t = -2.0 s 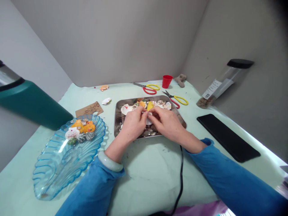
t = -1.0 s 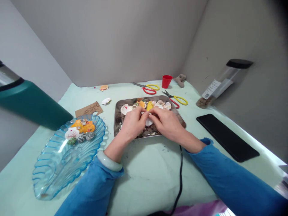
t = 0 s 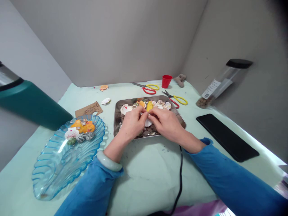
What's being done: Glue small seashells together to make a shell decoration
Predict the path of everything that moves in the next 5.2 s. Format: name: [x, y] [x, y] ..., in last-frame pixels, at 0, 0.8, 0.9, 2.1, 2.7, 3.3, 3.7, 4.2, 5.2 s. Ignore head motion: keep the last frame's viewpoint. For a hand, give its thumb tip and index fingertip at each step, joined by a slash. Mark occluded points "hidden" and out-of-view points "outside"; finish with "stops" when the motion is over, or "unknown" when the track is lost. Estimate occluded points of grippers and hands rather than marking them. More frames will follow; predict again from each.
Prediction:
right hand: [150, 115]/[151, 119] [150, 116]/[150, 118] [150, 116]/[151, 119] [151, 114]/[150, 116] [151, 115]/[150, 116] [151, 115]/[150, 115] [150, 116]/[148, 113] [150, 115]/[151, 114] [150, 116]/[151, 116]

